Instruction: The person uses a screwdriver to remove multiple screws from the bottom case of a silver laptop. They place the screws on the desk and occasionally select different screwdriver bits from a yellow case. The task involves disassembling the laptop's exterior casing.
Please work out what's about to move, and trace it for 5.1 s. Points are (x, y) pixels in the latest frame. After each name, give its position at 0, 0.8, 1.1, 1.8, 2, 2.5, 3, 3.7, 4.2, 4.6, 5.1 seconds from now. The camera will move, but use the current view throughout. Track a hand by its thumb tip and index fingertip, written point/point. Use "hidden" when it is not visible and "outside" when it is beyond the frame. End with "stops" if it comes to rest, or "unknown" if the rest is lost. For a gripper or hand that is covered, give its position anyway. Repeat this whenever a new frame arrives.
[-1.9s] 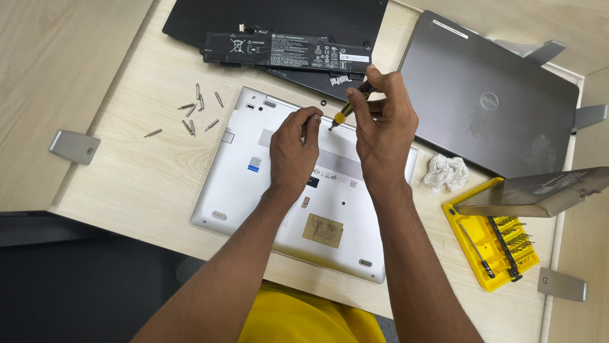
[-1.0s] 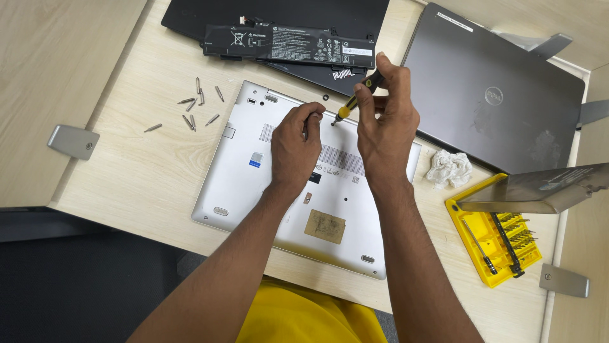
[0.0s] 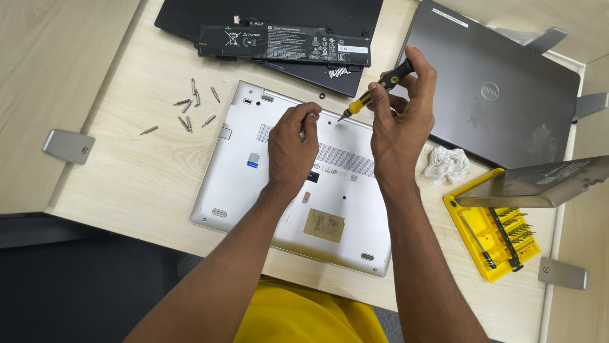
yellow and black screwdriver: (378, 88) (360, 85) (356, 83) (336, 77) (327, 78) (320, 79) (325, 85) (325, 88) (335, 86) (336, 86) (338, 92)
small metal screwdriver bit: (341, 118) (322, 115) (312, 108) (287, 101) (278, 102) (270, 101) (275, 101) (258, 99) (191, 103) (203, 112) (203, 112)
left hand: (311, 116)/(317, 112) (323, 121)/(323, 108) (311, 110)/(310, 111) (284, 103)/(283, 99) (276, 105)/(274, 101) (269, 104)/(268, 106) (270, 102)/(271, 101) (246, 106)/(250, 103) (181, 109)/(184, 109) (192, 116)/(191, 113) (198, 110)/(194, 107)
right hand: (372, 82)/(409, 46) (360, 77)/(381, 60) (364, 76)/(381, 59) (348, 71)/(361, 51) (339, 71)/(350, 52) (330, 73)/(341, 57) (336, 80)/(349, 64) (336, 89)/(349, 69) (347, 88)/(361, 68) (347, 87)/(363, 69) (350, 95)/(366, 77)

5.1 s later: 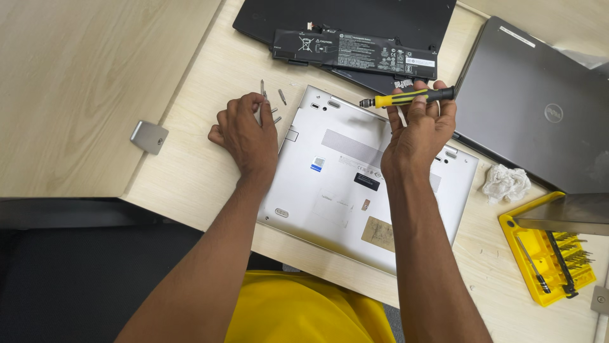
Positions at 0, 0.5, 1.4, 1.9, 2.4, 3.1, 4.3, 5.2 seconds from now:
yellow and black screwdriver: (407, 97) (411, 100) (417, 100) (416, 99) (413, 102) (404, 105) (411, 106) (470, 131)
small metal screwdriver bit: (262, 87) (262, 87) (262, 88) (241, 73) (243, 86) hidden hidden hidden
small metal screwdriver bit: hidden hidden hidden hidden hidden hidden (256, 79) (387, 114)
left hand: (266, 108)/(262, 104) (266, 104)/(259, 108) (259, 98)/(252, 96) (228, 78)/(241, 83) (239, 87)/(236, 91) (256, 118)/(250, 114) (253, 82)/(256, 78) (379, 112)/(383, 98)
right hand: (420, 101)/(437, 84) (424, 102)/(442, 86) (429, 101)/(447, 87) (427, 102)/(444, 87) (425, 103)/(443, 87) (415, 106)/(432, 90) (421, 107)/(440, 93) (486, 133)/(502, 118)

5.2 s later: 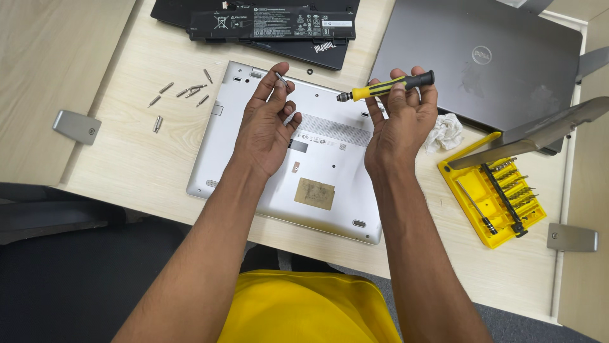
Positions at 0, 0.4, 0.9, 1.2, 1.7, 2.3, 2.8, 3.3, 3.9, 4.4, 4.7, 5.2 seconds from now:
yellow and black screwdriver: (386, 88) (400, 92) (375, 86) (351, 83) (337, 94) (453, 205) (507, 226) (554, 240) (485, 240) (499, 251) (492, 249) (494, 249)
yellow bit case with clear lid: (493, 192) (493, 192) (493, 192) (493, 192) (493, 192) (493, 192) (502, 178) (488, 193) (454, 198) (463, 198) (463, 203) (463, 203)
small metal screwdriver bit: (280, 78) (283, 97) (190, 117) stops
left hand: (285, 81)/(290, 68) (286, 96)/(292, 84) (190, 125)/(191, 113) (187, 134)/(188, 126) (176, 116)/(182, 111) (350, 146)/(358, 140) (476, 234)/(490, 211) (482, 229)/(456, 218) (443, 197)/(426, 194) (449, 204)/(451, 196) (458, 208)/(454, 200) (455, 207)/(453, 198)
right hand: (398, 86)/(414, 69) (414, 94)/(430, 77) (387, 87)/(403, 68) (362, 82)/(379, 64) (345, 91)/(366, 77) (471, 180)/(465, 188) (507, 217)/(516, 215) (551, 227)/(541, 229) (471, 224)/(468, 227) (487, 224)/(484, 215) (481, 221)/(480, 212) (486, 219)/(482, 214)

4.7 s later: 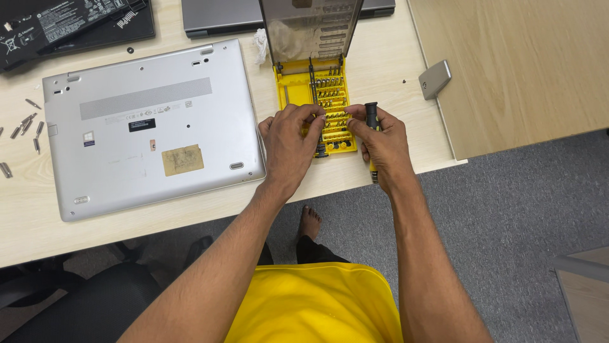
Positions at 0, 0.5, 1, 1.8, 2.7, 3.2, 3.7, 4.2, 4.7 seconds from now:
yellow and black screwdriver: (372, 142) (374, 141) (365, 133) (360, 112) (315, 101) (292, 101) (323, 106) (324, 102) (243, 88)
small metal screwdriver bit: hidden hidden hidden (336, 104) (278, 86) (257, 87) (288, 96) (291, 97) (213, 78)
left hand: (321, 120)/(320, 116) (320, 120)/(321, 115) (318, 122)/(320, 117) (315, 120)/(317, 115) (278, 97)/(275, 86) (258, 100)/(259, 88) (287, 108)/(285, 97) (292, 111)/(290, 99) (215, 88)/(215, 79)
right hand: (349, 122)/(347, 115) (352, 118)/(349, 116) (343, 119)/(341, 116) (339, 103)/(339, 97) (285, 90)/(284, 84) (260, 94)/(261, 88) (292, 94)/(292, 90) (294, 95)/(295, 94) (211, 77)/(215, 75)

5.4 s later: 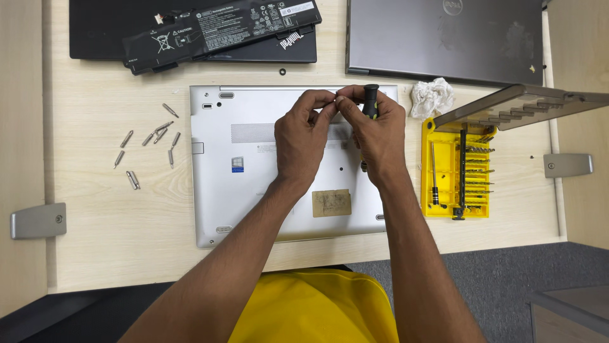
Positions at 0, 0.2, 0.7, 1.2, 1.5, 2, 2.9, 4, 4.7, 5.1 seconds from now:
yellow and black screwdriver: (368, 119) (393, 128) (514, 189) (507, 178) (507, 170) (506, 173) (505, 175) (507, 186) (510, 213) (503, 201)
small metal screwdriver bit: (336, 98) (363, 109) (492, 157) (482, 164) (482, 162) hidden hidden hidden hidden hidden
left hand: (334, 107)/(333, 103) (359, 118)/(362, 106) (446, 169)/(445, 158) (473, 174)/(472, 163) (473, 171)/(473, 162) (468, 171)/(467, 162) (467, 172)/(466, 163) (469, 172)/(467, 161) (467, 176)/(466, 164) (466, 177)/(464, 164)
right hand: (340, 101)/(339, 99) (368, 108)/(369, 107) (507, 154)/(506, 150) (492, 166)/(490, 163) (489, 165)/(489, 162) (491, 164)/(489, 162) (491, 167)/(491, 166) (491, 173)/(487, 168) (499, 189)/(496, 182) (485, 192)/(481, 187)

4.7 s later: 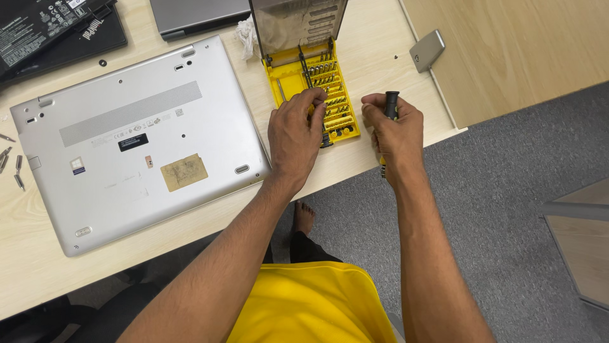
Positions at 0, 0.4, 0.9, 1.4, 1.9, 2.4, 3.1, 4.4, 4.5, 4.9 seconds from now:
yellow and black screwdriver: (387, 131) (376, 122) (377, 113) (362, 95) (208, 99) (89, 142) (57, 165) (107, 146) (106, 147) (119, 139)
left hand: (323, 108)/(320, 97) (322, 110)/(320, 98) (325, 110)/(322, 99) (307, 105)/(307, 91) (145, 113)/(150, 109) (61, 185)/(41, 183) (30, 180)/(28, 176) (57, 139)/(66, 138) (56, 139)/(66, 138) (55, 163)/(64, 170)
right hand: (364, 111)/(365, 105) (353, 118)/(352, 116) (356, 109)/(353, 102) (337, 88)/(338, 86) (180, 104)/(191, 107) (61, 150)/(81, 153) (36, 180)/(36, 160) (59, 130)/(73, 146) (59, 132)/(74, 148) (72, 129)/(85, 134)

